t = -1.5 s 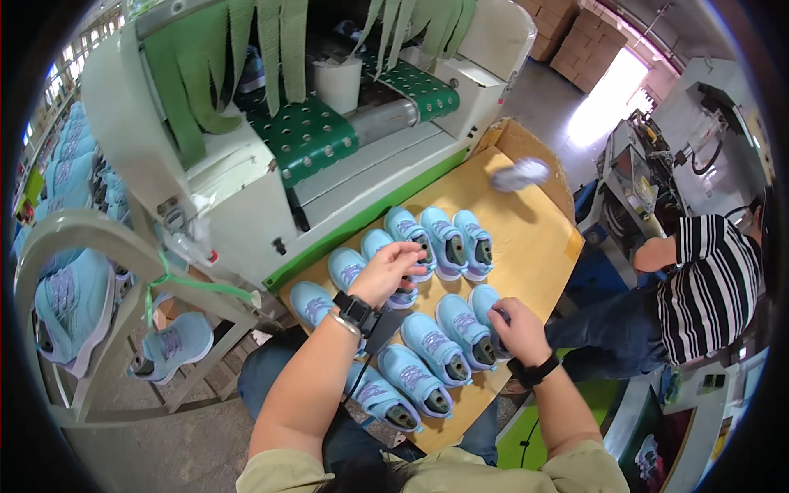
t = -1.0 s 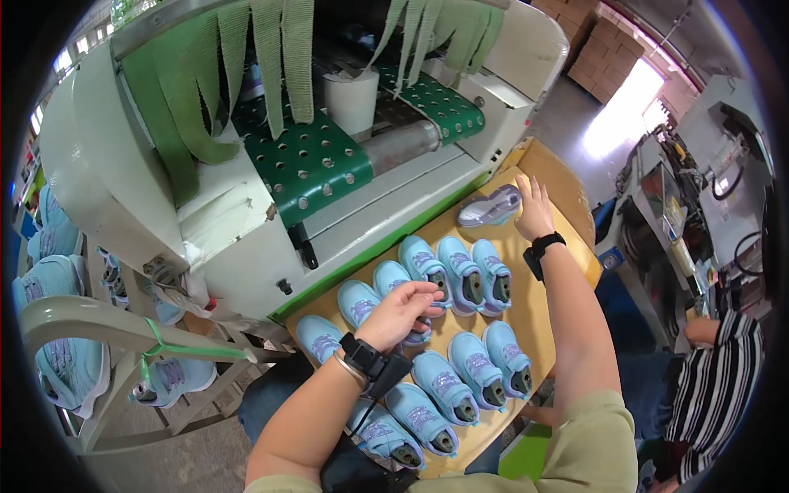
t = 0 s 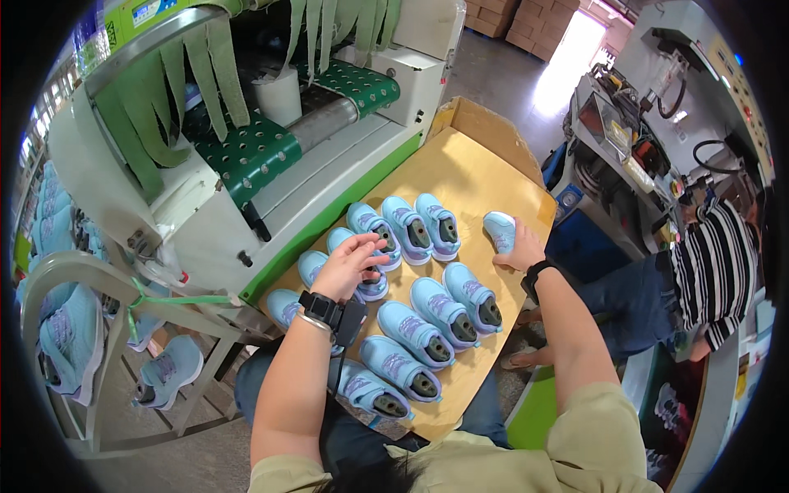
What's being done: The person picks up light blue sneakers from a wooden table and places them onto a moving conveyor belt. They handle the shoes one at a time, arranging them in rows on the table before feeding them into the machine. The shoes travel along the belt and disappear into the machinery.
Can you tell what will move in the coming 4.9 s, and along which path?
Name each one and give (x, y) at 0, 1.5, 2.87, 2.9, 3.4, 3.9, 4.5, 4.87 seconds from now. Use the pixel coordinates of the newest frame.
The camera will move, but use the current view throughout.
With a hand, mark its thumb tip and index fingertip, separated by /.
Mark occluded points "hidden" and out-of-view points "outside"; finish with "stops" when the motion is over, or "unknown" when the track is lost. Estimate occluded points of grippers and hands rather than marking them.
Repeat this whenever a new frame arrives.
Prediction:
light blue sneaker: (501, 232) (501, 276) (524, 286) (523, 286) (521, 286) (515, 276) (484, 268) (484, 268)
light blue sneaker: hidden hidden (478, 194) (478, 194) (478, 194) (478, 194) (465, 196) (451, 156)
left hand: (370, 242)/(378, 238) (368, 242)/(374, 235) (352, 236)/(357, 228) (352, 236)/(357, 228) (354, 237)/(358, 230) (369, 244)/(374, 237) (377, 252)/(383, 247) (362, 226)/(378, 222)
right hand: (496, 261)/(518, 220) (511, 276)/(502, 267) (495, 270)/(489, 260) (495, 270)/(489, 261) (495, 271)/(489, 262) (501, 279)/(496, 270) (486, 200)/(477, 180) (455, 180)/(470, 158)

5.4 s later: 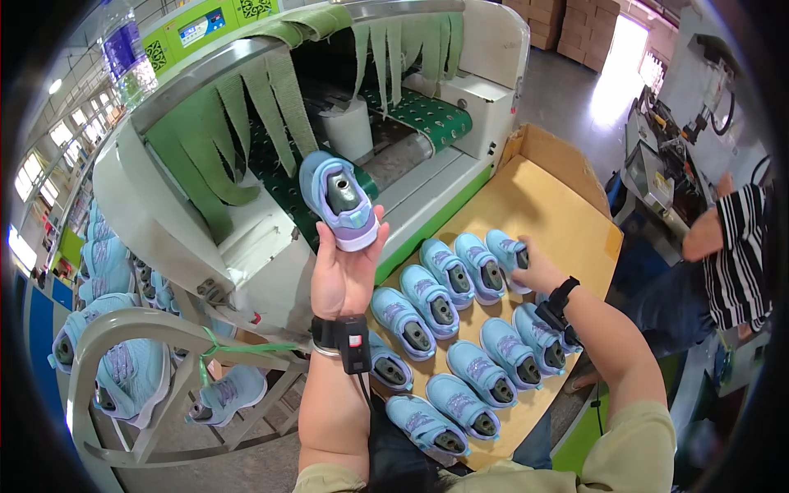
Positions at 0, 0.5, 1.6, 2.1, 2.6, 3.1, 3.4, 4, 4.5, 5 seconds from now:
light blue sneaker: (338, 200) (330, 180) (284, 160) (284, 160) (284, 160) (284, 160) (284, 160) hidden hidden hidden
light blue sneaker: (509, 258) (427, 97) (378, 100) (378, 100) (378, 100) (378, 100) (378, 100) (378, 100) hidden hidden
light blue sneaker: hidden hidden (488, 244) (327, 218) (315, 199) (265, 159) stops
light blue sneaker: (478, 266) (478, 266) (478, 266) (479, 261) (430, 116) (393, 107) stops
light blue sneaker: hidden hidden hidden hidden hidden (644, 284) (644, 284) (531, 230) (501, 254) (476, 265)
left hand: (323, 222)/(358, 197) (339, 221)/(358, 202) (424, 254)/(457, 255) (331, 231)/(366, 202) (348, 227)/(380, 214) (387, 247)/(405, 237) (443, 282)/(448, 276) stops
right hand: (515, 271)/(524, 237) (447, 122)/(448, 80) (506, 177)/(496, 169) (487, 281)/(495, 236) (455, 125)/(456, 87) (461, 333)/(441, 303) (486, 371)/(486, 348) (507, 248)/(531, 216) (503, 264)/(513, 224) (529, 318)/(538, 297)

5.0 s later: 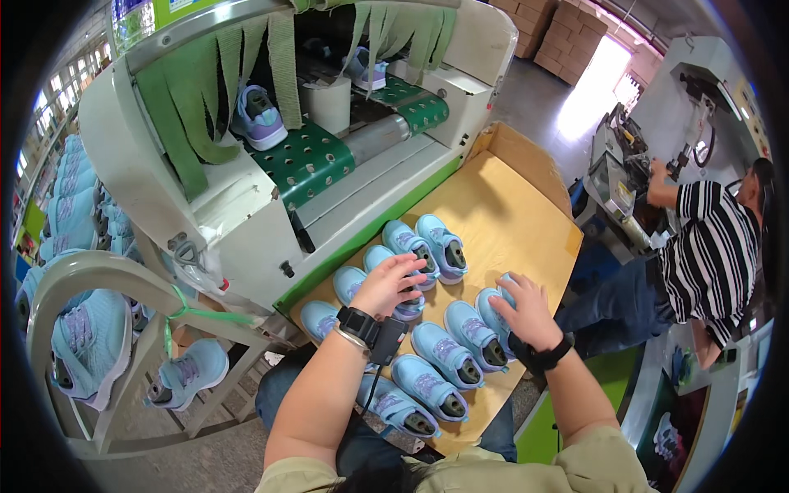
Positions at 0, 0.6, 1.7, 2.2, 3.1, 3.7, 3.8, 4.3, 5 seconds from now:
light blue sneaker: (441, 246) (441, 246) (441, 246) (441, 246) (448, 240) (399, 87) (355, 65) stops
light blue sneaker: hidden hidden (464, 204) (491, 203) (310, 171) (293, 155) (249, 117) stops
light blue sneaker: hidden hidden hidden hidden hidden hidden hidden (529, 224) (476, 180)
left hand: (410, 261)/(415, 258) (405, 261)/(411, 257) (402, 263)/(407, 260) (406, 257)/(413, 255) (310, 199)/(334, 178) (313, 200)/(345, 183) (329, 208)/(354, 194) (410, 263)/(416, 259) (414, 266)/(419, 263)
right hand: (492, 302)/(500, 283) (498, 314)/(497, 310) (489, 287)/(488, 279) (475, 218)/(500, 207) (459, 245)/(470, 217) (420, 118)/(421, 77) (418, 146)/(411, 105) (427, 322)/(417, 280) (460, 183)/(466, 162)

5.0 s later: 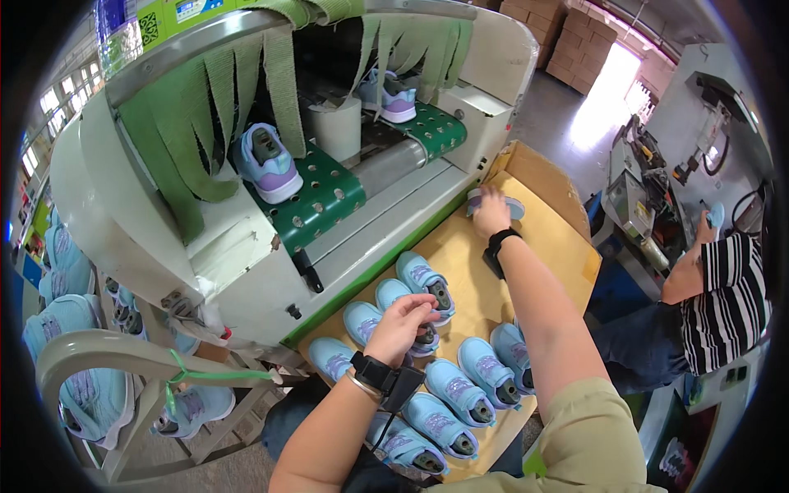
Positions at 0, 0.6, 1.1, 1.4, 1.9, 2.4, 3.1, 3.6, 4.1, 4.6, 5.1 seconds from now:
light blue sneaker: (494, 206) (466, 252) (455, 273) stops
left hand: (428, 303)/(434, 298) (431, 301)/(438, 298) (433, 300)/(439, 296) (431, 299)/(437, 296) (423, 303)/(430, 297) (421, 306)/(429, 299) (465, 334)/(467, 318) (495, 336)/(506, 342) (502, 348)/(505, 340) (496, 338)/(497, 349) (485, 332)/(492, 347)
right hand: (477, 208)/(483, 185) (476, 262)/(486, 234) (460, 289)/(480, 274) (494, 254)/(488, 278) (542, 246)/(525, 277) (487, 267)/(494, 286) (549, 249)/(529, 268) (541, 227)/(515, 253) (540, 228)/(515, 253) (532, 235)/(504, 254) (531, 236)/(502, 248)

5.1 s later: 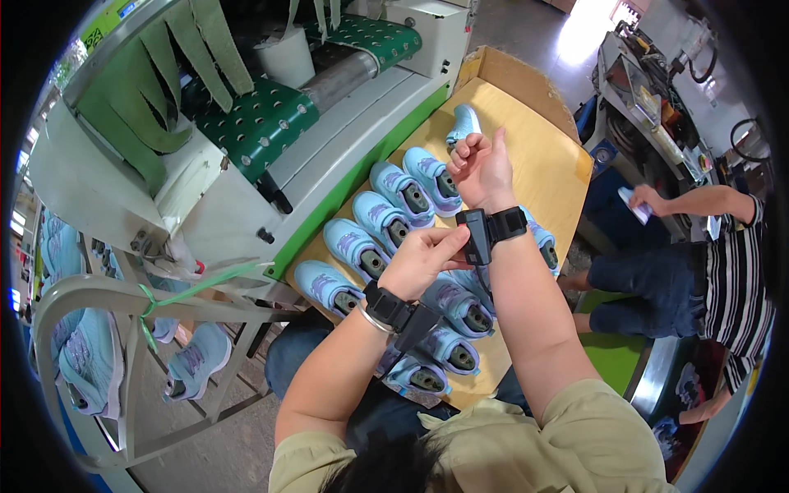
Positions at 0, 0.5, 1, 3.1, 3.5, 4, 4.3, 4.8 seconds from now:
left hand: (464, 228)/(476, 246) (465, 237)/(477, 245) (464, 234)/(476, 243) (474, 254)/(479, 228) (481, 264)/(485, 244) (302, 193)/(382, 151) (276, 195)/(354, 146) (297, 197)/(362, 156)
right hand: (504, 128)/(472, 142) (507, 134)/(479, 145) (514, 133)/(485, 143) (510, 162)/(486, 168) (520, 170)/(495, 177) (519, 149)/(494, 160) (480, 159)/(465, 178) (355, 294)/(359, 277)

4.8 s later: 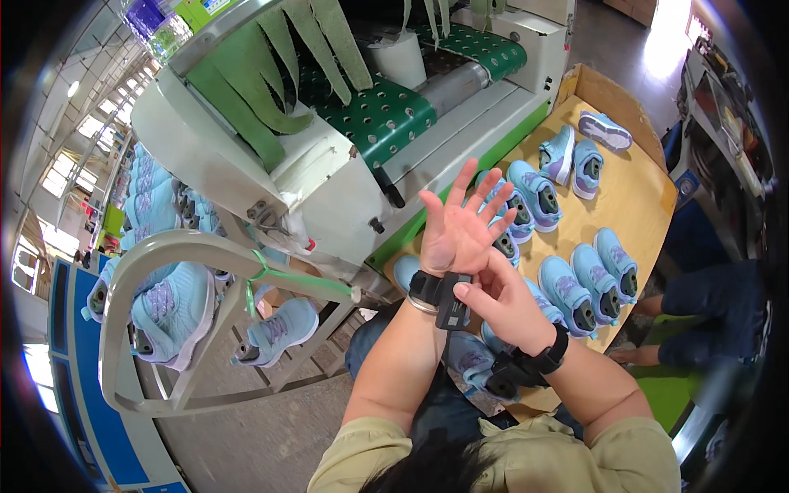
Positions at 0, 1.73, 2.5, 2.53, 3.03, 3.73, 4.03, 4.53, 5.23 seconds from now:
light blue sneaker: (616, 264) (618, 257) (389, 19) stops
light blue sneaker: (535, 195) (535, 195) (535, 195) (535, 195) (535, 195) (535, 195) (532, 193) (516, 83) (439, 37)
light blue sneaker: (557, 154) (557, 154) (557, 154) (557, 154) (555, 154) (511, 142) (438, 143) (374, 124) (357, 109)
light blue sneaker: hidden (373, 123) (307, 87) stops
light blue sneaker: hidden hidden hidden hidden hidden hidden (710, 138) (710, 138) (528, 171)
left hand: (416, 192)/(475, 162) (351, 151)/(391, 128) (425, 174)/(451, 157) (432, 177)/(456, 160) (442, 179)/(464, 166) (459, 177)/(491, 178) (416, 155)/(462, 137) (387, 155)/(407, 130) (412, 159)/(436, 142)
right hand: (458, 291)/(463, 276) (616, 288)/(628, 253) (501, 54)/(493, 39) (515, 56)/(509, 49) (560, 165)/(573, 143) (558, 138)/(538, 139) (539, 218)/(535, 173) (548, 106)/(546, 58) (538, 209)/(533, 152)

